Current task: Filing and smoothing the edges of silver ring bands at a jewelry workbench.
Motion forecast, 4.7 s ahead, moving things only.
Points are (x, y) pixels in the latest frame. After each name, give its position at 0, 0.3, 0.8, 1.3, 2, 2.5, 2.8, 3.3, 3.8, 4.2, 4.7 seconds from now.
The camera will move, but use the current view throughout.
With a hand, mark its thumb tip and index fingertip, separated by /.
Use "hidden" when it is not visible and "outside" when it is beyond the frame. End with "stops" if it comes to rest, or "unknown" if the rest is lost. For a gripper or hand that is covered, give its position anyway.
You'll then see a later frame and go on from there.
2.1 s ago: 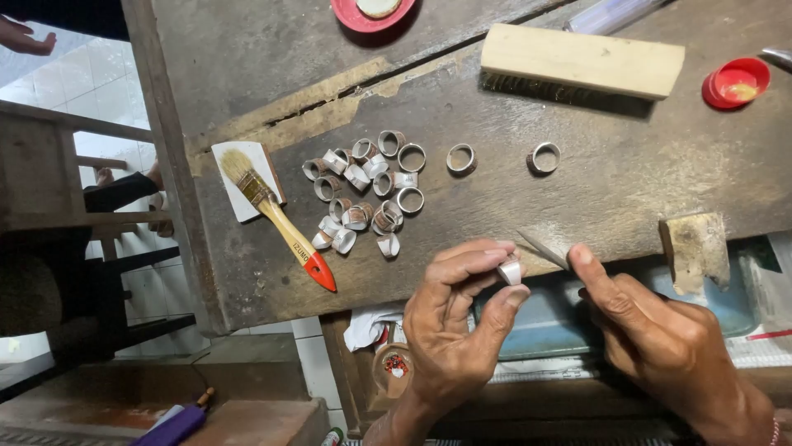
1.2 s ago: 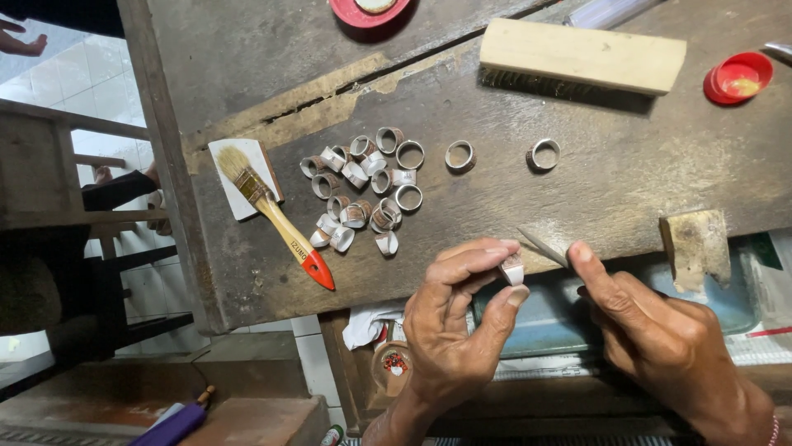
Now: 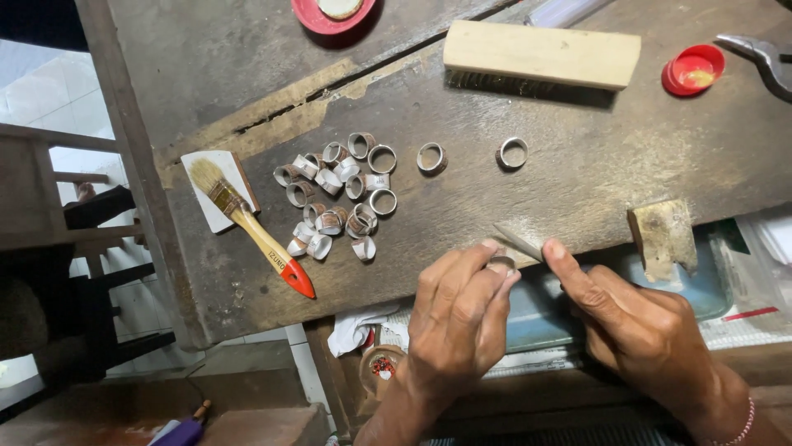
small metal hand file: (520, 243) (520, 241) (513, 252) (516, 256) (524, 257) (509, 247) (502, 240) (522, 252) (491, 227) (534, 239) (517, 251)
left hand: (512, 278)/(501, 270) (523, 275)/(508, 263) (521, 268)/(512, 268) (509, 277)/(512, 273) (508, 278)/(513, 273) (511, 278)/(511, 271) (502, 276)/(511, 273) (495, 272)/(510, 274) (506, 271)/(509, 273) (515, 271)/(514, 266) (522, 262)/(516, 263)
right hand: (595, 286)/(553, 251) (596, 286)/(553, 253) (576, 309)/(545, 270) (607, 310)/(549, 274) (608, 310)/(556, 276) (587, 310)/(542, 270) (598, 292)/(536, 258) (599, 304)/(553, 271) (583, 296)/(529, 250) (590, 299)/(567, 255) (588, 315)/(547, 271)

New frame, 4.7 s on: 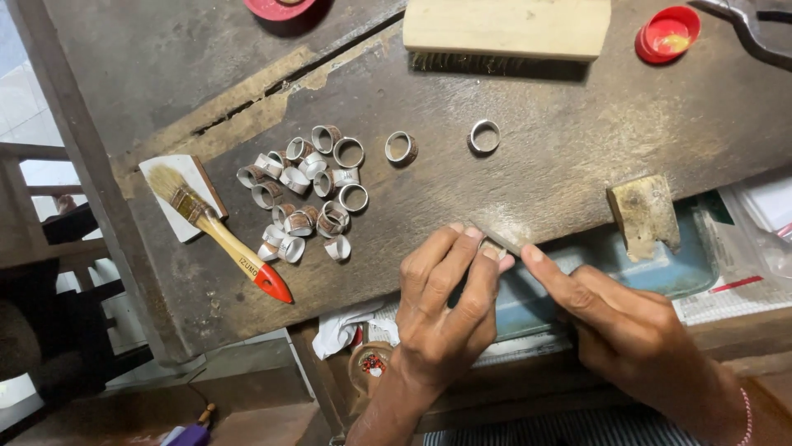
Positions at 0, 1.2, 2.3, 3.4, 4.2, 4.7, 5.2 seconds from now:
small metal hand file: (499, 239) (505, 241) (494, 233) (510, 205) (506, 228) (499, 232) (505, 242)
left hand: (502, 253)/(494, 254) (489, 269)/(498, 263) (482, 266)/(492, 260) (493, 258)/(495, 249) (518, 252)/(500, 251) (498, 259)/(500, 255) (492, 257)/(494, 263)
right hand: (575, 300)/(530, 258) (579, 300)/(542, 259) (578, 293)/(530, 258) (590, 267)/(551, 227) (582, 279)/(544, 244) (598, 290)/(535, 248) (583, 307)/(539, 267)

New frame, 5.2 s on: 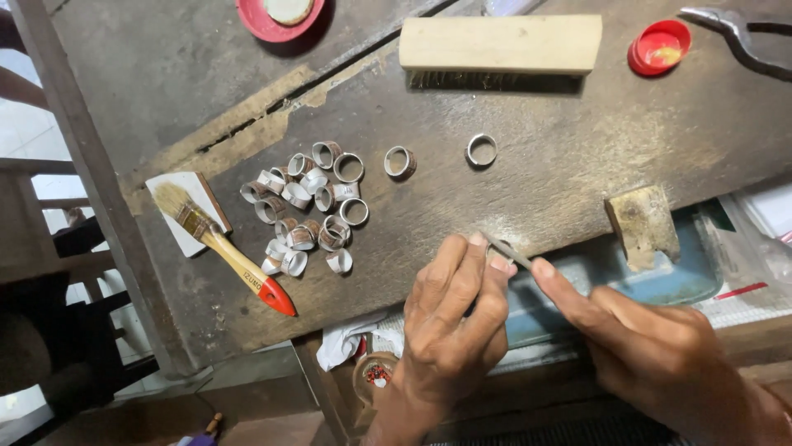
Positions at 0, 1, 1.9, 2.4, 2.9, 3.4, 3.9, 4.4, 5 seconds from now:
silver ring band: (500, 253) (505, 248) (497, 252) (499, 258) (495, 267) (493, 273) (497, 269) (505, 258) (502, 252)
small metal hand file: (509, 253) (531, 262) (533, 266) (528, 254) (500, 226) (500, 229) (497, 230) (535, 265) (513, 259)
left hand: (495, 271)/(498, 276) (502, 271)/(499, 289) (489, 279)/(496, 280) (491, 292)/(501, 296) (481, 294)/(500, 275) (496, 297)/(494, 286) (505, 286)/(499, 279) (511, 269)/(503, 276) (508, 268)/(498, 279)
right hand: (589, 317)/(544, 278) (615, 321)/(567, 287) (617, 316)/(568, 289) (608, 313)/(561, 279) (560, 289)/(528, 251) (568, 281)/(532, 252) (569, 286)/(533, 252) (631, 322)/(575, 286) (600, 319)/(551, 282)

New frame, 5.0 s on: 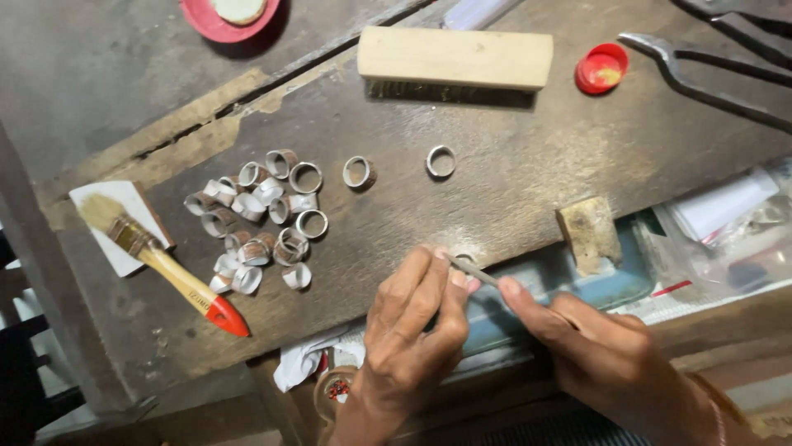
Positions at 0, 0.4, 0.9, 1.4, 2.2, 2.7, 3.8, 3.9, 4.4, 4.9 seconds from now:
silver ring band: (463, 265) (475, 271) (477, 279) (472, 290) (469, 288) (428, 298) (420, 300) (420, 301) stops
small metal hand file: (474, 271) (449, 237) (448, 240) (462, 241) stops
left hand: (469, 281)/(459, 292) (483, 291)/(476, 276) (486, 296)/(479, 286) (476, 312)/(472, 295) (475, 305)/(467, 295) (432, 325)/(405, 304) (430, 320)/(410, 286) (432, 317)/(413, 285) (432, 317)/(416, 289) (429, 314)/(419, 289)
right hand: (554, 327)/(509, 293) (525, 288)/(489, 254) (531, 288)/(491, 259) (542, 287)/(509, 255) (525, 287)/(494, 252) (539, 278)/(491, 250) (531, 278)/(491, 250) (529, 276)/(490, 249) (528, 279)/(491, 249) (536, 277)/(492, 250)

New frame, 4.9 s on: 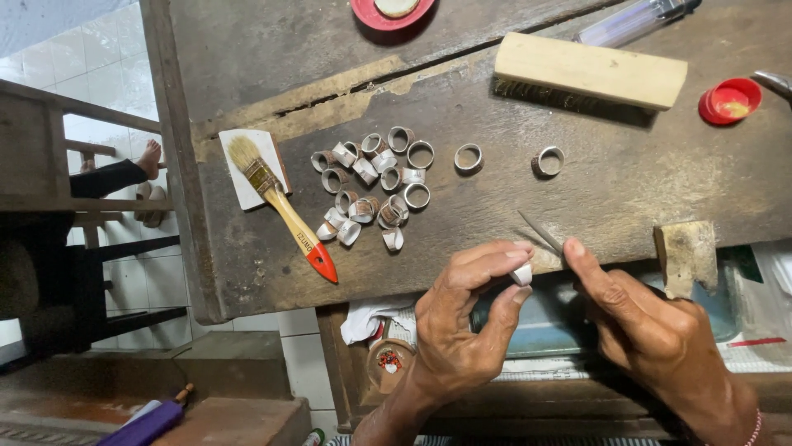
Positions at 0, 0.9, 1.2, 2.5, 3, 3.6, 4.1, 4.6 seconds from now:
silver ring band: (521, 274) (538, 278) (552, 275) (551, 258) (557, 255) stops
small metal hand file: (542, 233) (538, 238) (556, 229) (554, 257) (551, 256) (535, 232) (561, 267) (535, 231)
left hand: (520, 286)/(518, 260) (544, 292)/(529, 268) (557, 284)/(548, 258) (562, 267)/(538, 292) (559, 271)/(541, 292) (561, 284)/(545, 293) (561, 270)/(547, 298) (559, 289)/(547, 292)
right hand: (610, 287)/(574, 250) (618, 283)/(574, 249) (624, 289)/(590, 252) (617, 333)/(591, 288) (619, 325)/(587, 282) (609, 310)/(574, 265) (625, 344)/(599, 299) (593, 310)/(574, 259)

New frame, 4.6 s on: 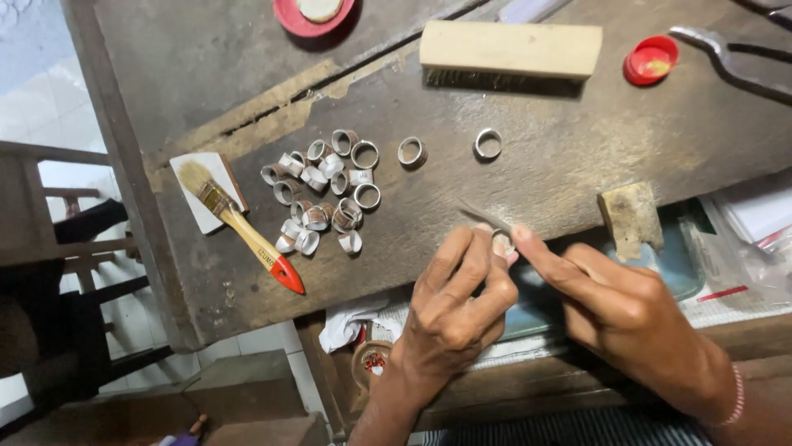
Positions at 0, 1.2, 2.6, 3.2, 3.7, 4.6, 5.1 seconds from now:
small metal hand file: (486, 217) (507, 238) (512, 241) (500, 220) (522, 232) (512, 245) (489, 219)
left hand: (499, 272)/(494, 276) (518, 256)/(507, 255) (513, 257)/(503, 259) (516, 255)/(506, 250) (517, 258)/(513, 244) (516, 249)/(509, 246) (507, 252)/(509, 243)
right hand: (553, 286)/(524, 240) (578, 295)/(544, 259) (579, 303)/(547, 262) (581, 279)/(538, 238) (588, 285)/(556, 248) (589, 298)/(545, 262) (570, 285)/(524, 244)

